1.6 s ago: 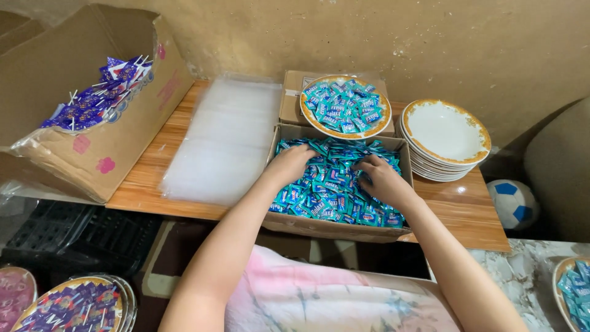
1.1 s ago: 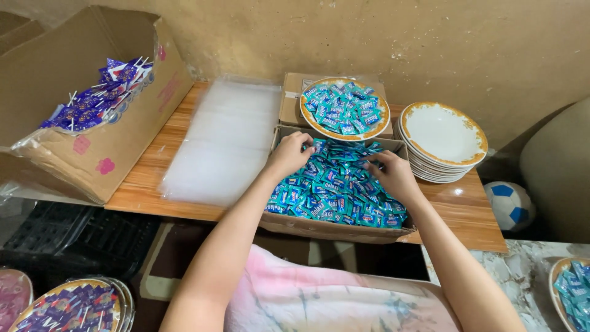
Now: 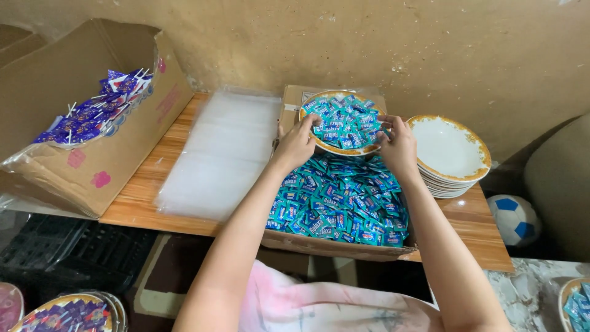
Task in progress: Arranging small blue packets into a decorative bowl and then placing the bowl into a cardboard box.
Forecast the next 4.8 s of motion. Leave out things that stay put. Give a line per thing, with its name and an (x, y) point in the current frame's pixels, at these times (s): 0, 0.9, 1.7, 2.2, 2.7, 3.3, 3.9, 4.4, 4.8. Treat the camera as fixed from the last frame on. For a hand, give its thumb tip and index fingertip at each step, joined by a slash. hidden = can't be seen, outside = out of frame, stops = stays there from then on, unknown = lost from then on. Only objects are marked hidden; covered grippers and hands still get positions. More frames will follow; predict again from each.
small blue candy packet: hidden hidden hidden (313, 174) (308, 156) (321, 134) (316, 126) hidden hidden
small blue candy packet: hidden hidden hidden (358, 184) (359, 185) (358, 171) (356, 122) (368, 117) hidden
left hand: (310, 139)/(321, 119) (301, 154)/(311, 145) (313, 197)/(320, 191) (313, 181)/(322, 169) (312, 157)/(314, 151) (324, 139)/(322, 137) (318, 128)/(315, 128) (314, 130)/(310, 130) (317, 156)/(317, 166)
right hand: (379, 133)/(380, 119) (378, 142)/(377, 133) (353, 207)/(342, 191) (357, 191)/(354, 176) (361, 177)/(353, 176) (356, 176)/(359, 160) (353, 125)/(355, 118) (375, 118)/(368, 113) (381, 148)/(378, 147)

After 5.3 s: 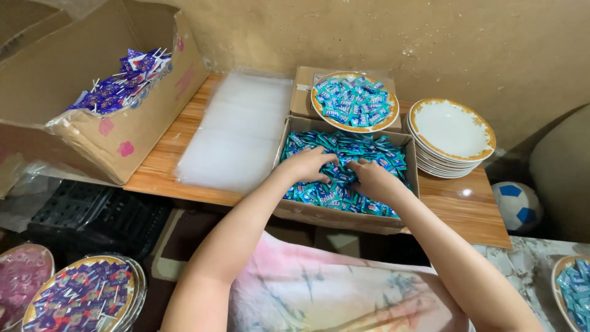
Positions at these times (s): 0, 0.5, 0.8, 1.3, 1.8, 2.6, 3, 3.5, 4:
small blue candy packet: hidden hidden (321, 151) (317, 147) (329, 101) (333, 98) hidden hidden hidden
small blue candy packet: hidden (363, 168) (369, 163) (373, 157) (378, 141) (387, 103) (383, 98) hidden hidden
left hand: (329, 179)/(338, 161) (324, 155)/(329, 153) (322, 155)/(325, 146) (316, 156)/(319, 148) (329, 106)/(331, 98) (327, 99)/(333, 102) (335, 108)/(341, 105) (337, 112)/(343, 104) (334, 97)/(346, 93)
right hand: (354, 187)/(349, 168) (364, 170)/(367, 173) (368, 169)/(371, 159) (373, 161)/(376, 155) (376, 148)/(378, 140) (384, 107)/(389, 100) (381, 102)/(384, 101) (374, 102)/(371, 97) (382, 105)/(379, 99)

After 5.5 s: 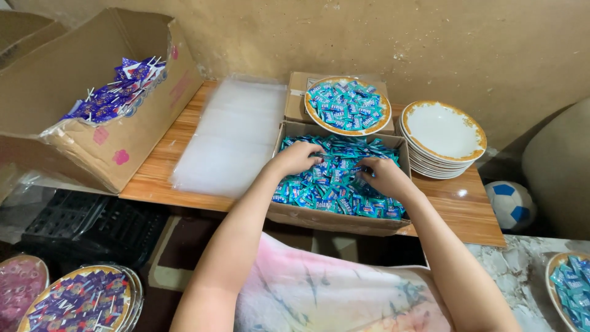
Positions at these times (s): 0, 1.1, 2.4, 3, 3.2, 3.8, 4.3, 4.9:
small blue candy packet: (319, 157) (317, 113) hidden hidden hidden hidden hidden hidden
small blue candy packet: (361, 171) (373, 143) hidden hidden hidden hidden hidden hidden
small blue candy packet: hidden hidden hidden hidden hidden hidden (310, 157) (314, 123)
small blue candy packet: hidden hidden hidden hidden hidden hidden (359, 170) (371, 146)
left hand: (322, 158)/(325, 154) (322, 113)/(317, 110) (343, 113)/(340, 99) (331, 105)/(333, 99) (314, 109)/(315, 108) (310, 174)/(314, 165) (311, 163)/(315, 158) (316, 126)/(322, 115)
right hand: (360, 175)/(357, 168) (365, 148)/(370, 143) (349, 115)/(348, 105) (368, 110)/(368, 93) (382, 120)/(384, 111) (350, 188)/(348, 167) (359, 176)/(359, 167) (370, 156)/(370, 152)

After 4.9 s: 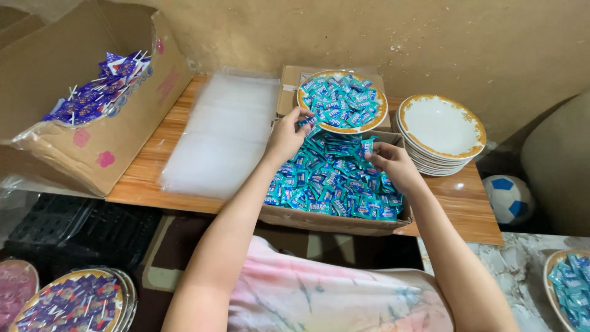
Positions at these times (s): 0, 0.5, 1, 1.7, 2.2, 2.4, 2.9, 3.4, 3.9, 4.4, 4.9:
small blue candy packet: (307, 123) (316, 100) (315, 99) hidden hidden hidden hidden hidden hidden hidden hidden
small blue candy packet: (367, 147) (382, 113) (370, 96) hidden hidden hidden hidden hidden hidden hidden hidden
small blue candy packet: hidden hidden hidden hidden hidden hidden hidden hidden (356, 161) (358, 155) (363, 149)
left hand: (310, 126)/(315, 114) (318, 105)/(322, 94) (316, 101)/(317, 97) (309, 122)/(306, 128) (307, 196)/(318, 163) (307, 185)/(319, 166) (309, 160)/(321, 154) (300, 154)/(316, 145) (292, 155)/(297, 146) (286, 159)/(292, 159) (285, 151)/(286, 154)
right hand: (367, 157)/(366, 152) (381, 120)/(386, 115) (367, 103)/(372, 95) (375, 123)/(376, 126) (336, 207)/(337, 172) (336, 196)/(332, 174) (346, 178)/(341, 166) (351, 170)/(352, 162) (353, 169)/(356, 161) (356, 162)/(357, 153) (365, 152)/(367, 146)

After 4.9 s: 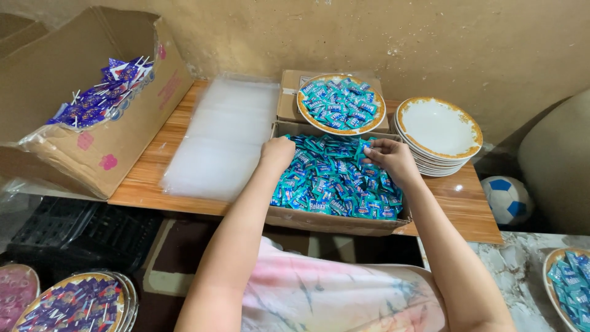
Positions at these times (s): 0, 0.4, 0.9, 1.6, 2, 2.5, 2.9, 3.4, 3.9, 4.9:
small blue candy packet: (362, 148) (370, 132) (364, 123) (345, 133) (373, 107) hidden hidden hidden hidden hidden
left hand: (285, 151)/(286, 155) (285, 150)/(288, 156) (284, 149)/(289, 151) (346, 141)/(348, 131) (321, 116)/(326, 114) (345, 114)/(331, 94) (315, 89)/(315, 82) (303, 90)/(310, 83) (303, 88)/(304, 81) (310, 98)/(308, 91)
right hand: (364, 151)/(366, 145) (371, 132)/(378, 125) (371, 126)/(362, 122) (351, 135)/(349, 126) (380, 115)/(376, 108) (350, 119)/(352, 104) (366, 112)/(361, 94) (380, 112)/(379, 96) (374, 114)/(377, 107) (362, 114)/(369, 119)

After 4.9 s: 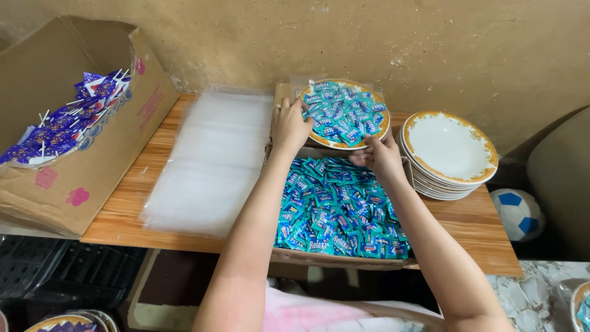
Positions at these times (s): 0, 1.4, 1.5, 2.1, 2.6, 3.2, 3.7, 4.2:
gold-rimmed bowl of blue candy packets: (345, 113) (343, 112) (342, 112) (341, 113) (341, 111) (345, 107) (342, 104) (350, 94)
left hand: (308, 119)/(305, 110) (301, 117)/(303, 108) (300, 117)/(303, 107) (307, 116)/(310, 106) (306, 112)/(310, 104) (313, 118)/(317, 109) (303, 129)/(303, 126) (299, 149)/(293, 146)
right hand: (366, 135)/(373, 139) (319, 136)/(321, 122) (322, 139)/(324, 123) (343, 141)/(334, 130) (372, 130)/(378, 122) (361, 129)/(365, 135) (360, 122)/(370, 119) (361, 119)/(377, 118)

